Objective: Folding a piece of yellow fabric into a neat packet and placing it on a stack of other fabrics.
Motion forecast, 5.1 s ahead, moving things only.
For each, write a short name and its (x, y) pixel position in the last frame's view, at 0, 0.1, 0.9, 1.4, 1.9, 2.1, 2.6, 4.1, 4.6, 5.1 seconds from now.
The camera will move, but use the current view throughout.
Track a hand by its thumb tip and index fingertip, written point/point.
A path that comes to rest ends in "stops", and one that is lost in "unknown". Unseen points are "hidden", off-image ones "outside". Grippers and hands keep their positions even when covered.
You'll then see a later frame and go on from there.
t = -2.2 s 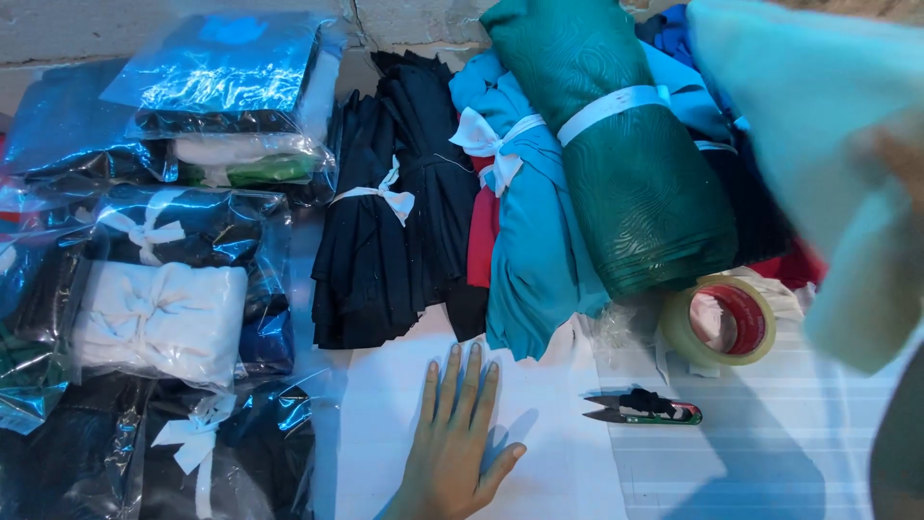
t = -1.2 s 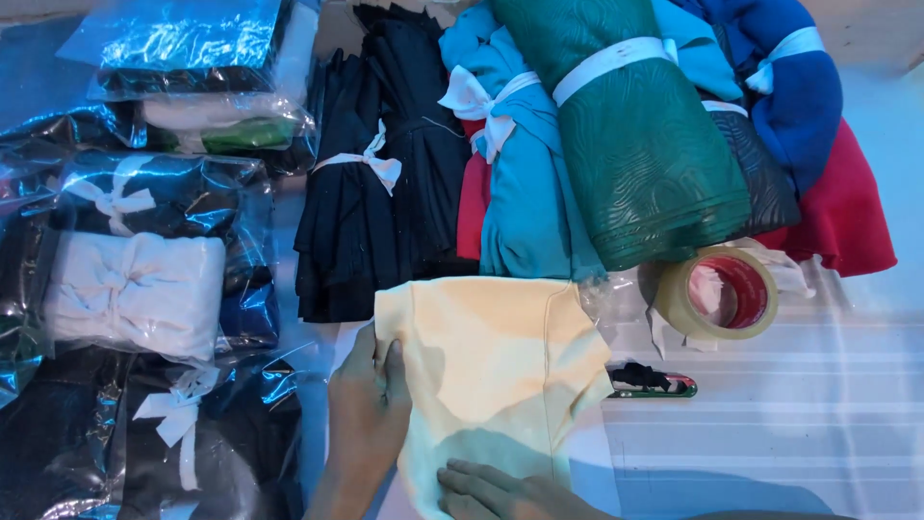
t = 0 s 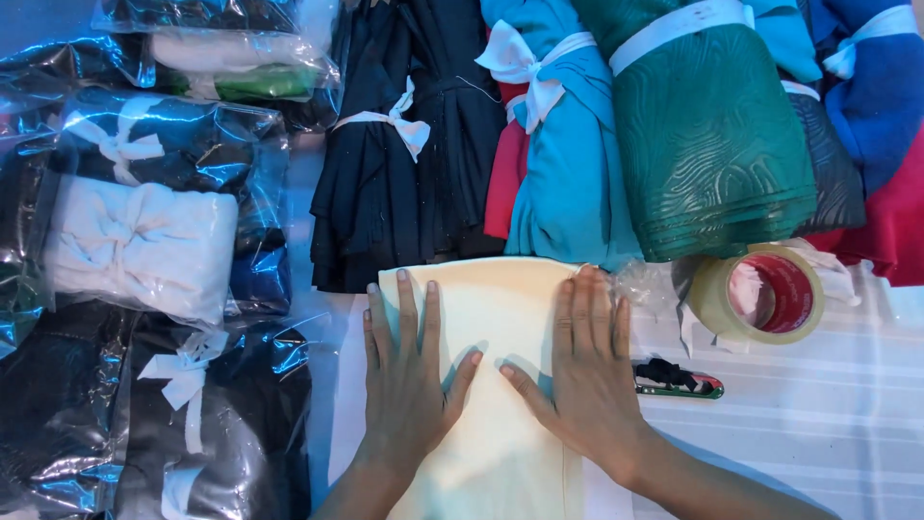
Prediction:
pale yellow fabric: (491, 387) (490, 389) (497, 388) (497, 388) (493, 386) (494, 387) (493, 389) (447, 393) stops
crumpled clear plastic wad: (642, 289) (642, 289) (670, 279) (684, 274) stops
left hand: (481, 353)/(434, 285) (480, 353)/(434, 285) (480, 352)/(435, 286) (483, 355)/(437, 286) (554, 463)/(533, 387) (549, 448)/(541, 418) (544, 438)/(540, 418) (313, 380)/(309, 340) (312, 384)/(307, 354) (319, 385)/(320, 380)
right hand: (503, 365)/(567, 279) (512, 357)/(587, 275) (618, 296)/(634, 287) (583, 302)/(600, 305) (589, 307)/(593, 294) (588, 320)/(602, 311) (594, 330)/(602, 326) (495, 384)/(492, 368) stops

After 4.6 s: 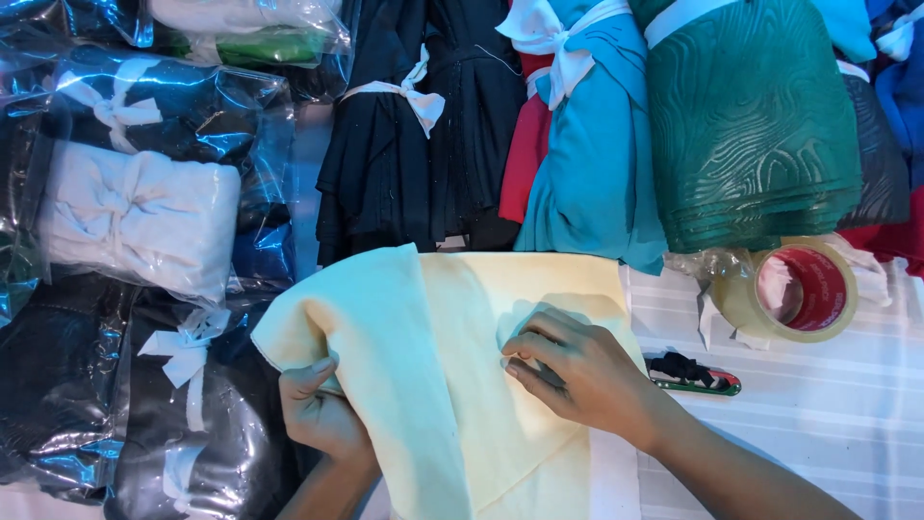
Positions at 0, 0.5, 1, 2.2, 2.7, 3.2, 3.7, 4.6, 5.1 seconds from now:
pale yellow fabric: (456, 381) (459, 381) (460, 380) (502, 379) (501, 383) (504, 413) (503, 413) (498, 392) (496, 357)
left hand: (319, 365)/(313, 335) (325, 367)/(326, 361) (325, 368)/(332, 311) (441, 320)/(390, 259) (413, 315)/(398, 274) (434, 455)/(432, 419) (505, 423)/(485, 327) (437, 373)/(390, 338) (453, 372)/(413, 313)
right hand: (508, 370)/(504, 356) (508, 367)/(505, 357) (508, 364)/(506, 357) (582, 307)/(584, 283) (605, 304)/(606, 279) (599, 490)/(572, 402) (490, 425)/(484, 326) (568, 357)/(581, 312) (616, 289)/(648, 256)

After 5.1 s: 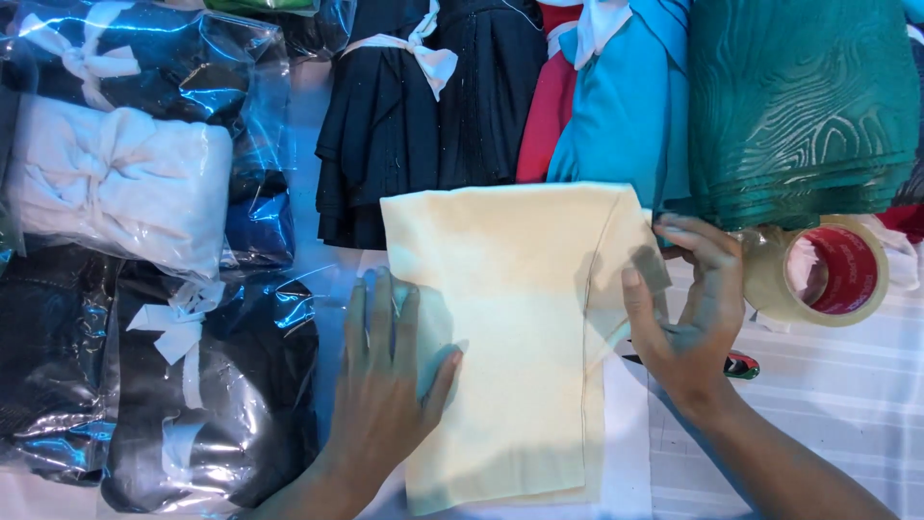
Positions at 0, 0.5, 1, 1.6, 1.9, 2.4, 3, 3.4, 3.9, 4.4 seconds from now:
green and red thread snips: (715, 363) (715, 363) (678, 357) (849, 275) (838, 262) (826, 285) (878, 317) (885, 331) (893, 350) (893, 350)
roll of clear tape with red core: (817, 272) (817, 272) (817, 272) (817, 272) (817, 272) (810, 290) (857, 317) (876, 328) stops
crumpled clear plastic wad: (751, 241) (751, 241) (751, 241) (751, 241) (751, 241) (751, 241) (751, 241) (809, 256) (809, 239) (789, 234)
left hand: (458, 354)/(416, 291) (471, 364)/(429, 296) (450, 356)/(440, 299) (461, 367)/(448, 306) stops
right hand: (634, 270)/(671, 235) (571, 304)/(589, 289) (663, 382)/(682, 332) (827, 279)/(858, 253) (808, 277)/(873, 229) (753, 310)/(891, 241) (781, 329)/outside (756, 268)/(803, 250) (759, 274)/(786, 240) (728, 261)/(750, 258)

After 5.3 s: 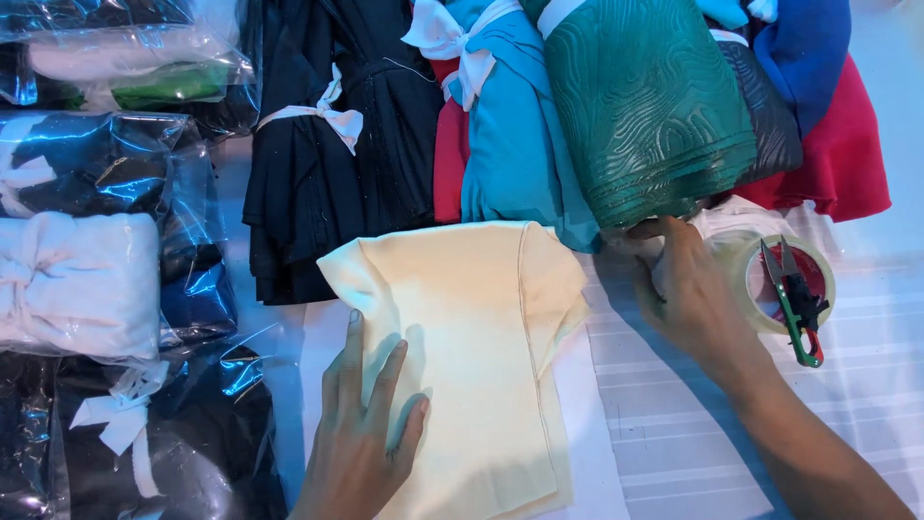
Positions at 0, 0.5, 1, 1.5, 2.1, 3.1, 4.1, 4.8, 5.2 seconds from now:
pale yellow fabric: (459, 365) (459, 365) (462, 374) (456, 366) (457, 373) (459, 366) (452, 380) stops
left hand: (426, 402)/(402, 342) (423, 402)/(400, 341) (423, 394)/(392, 340) (416, 386)/(393, 336) (484, 493)/(477, 396) (483, 511)/(491, 436) (372, 351)/(310, 253) (345, 327)/(326, 287) (344, 341)/(347, 333)
right hand: (639, 272)/(647, 230) (685, 248)/(682, 210) (564, 332)/(558, 288) (559, 331)/(552, 319) (555, 371)/(544, 340) (550, 354)/(561, 342) (550, 314)/(560, 265) (571, 303)/(549, 264) (543, 308)/(542, 293)

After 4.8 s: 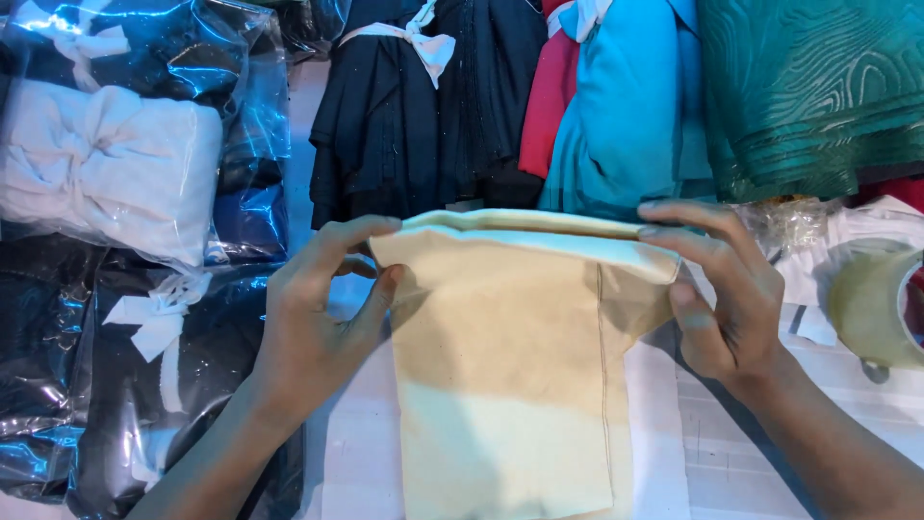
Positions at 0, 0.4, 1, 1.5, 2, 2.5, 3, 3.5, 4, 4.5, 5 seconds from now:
pale yellow fabric: (510, 354) (513, 360) (516, 374) (513, 399) (519, 397) (511, 376) (503, 347) (501, 347) (502, 356) (522, 360) (506, 350)
left hand: (400, 272)/(388, 222) (397, 288)/(403, 278) (419, 321)/(417, 289) (452, 381)/(457, 333) (450, 444)/(482, 301) (420, 300)/(423, 240) (399, 283)/(391, 224) (416, 303)/(417, 247) (427, 297)/(423, 244) (453, 308)/(422, 238) (496, 401)/(536, 369)
right hand: (676, 287)/(650, 240) (631, 292)/(633, 274) (621, 330)/(636, 253) (684, 488)/(609, 350) (566, 392)/(557, 360) (617, 286)/(632, 252) (617, 266)/(651, 204) (607, 279)/(627, 243) (591, 311)/(605, 266) (609, 278)/(618, 242) (619, 259)/(630, 240)

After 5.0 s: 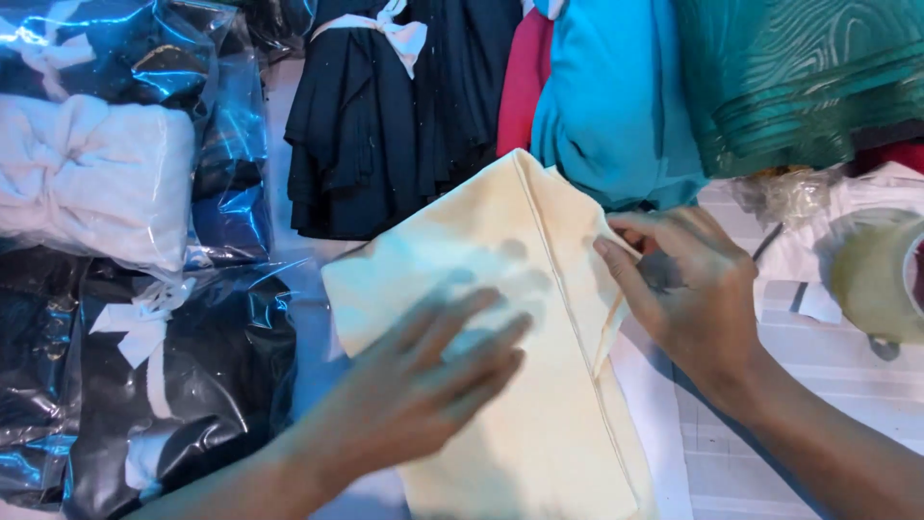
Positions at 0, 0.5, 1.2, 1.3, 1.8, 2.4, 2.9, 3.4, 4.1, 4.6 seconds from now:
left hand: (482, 391)/(521, 357) (550, 363)/(542, 359) (554, 365)/(566, 349) (537, 357)/(572, 328) (553, 350)/(569, 263) (538, 340)/(553, 293) (531, 332)/(525, 299) (534, 306)/(555, 262) (512, 258)/(489, 176) (506, 246)/(498, 186)
right hand: (604, 240)/(614, 220) (595, 258)/(596, 239) (559, 343)/(545, 325) (585, 323)/(561, 315) (620, 249)/(624, 226) (592, 269)/(592, 257) (578, 288)/(573, 255) (586, 269)/(596, 219) (580, 279)/(597, 219) (577, 281)/(575, 254)

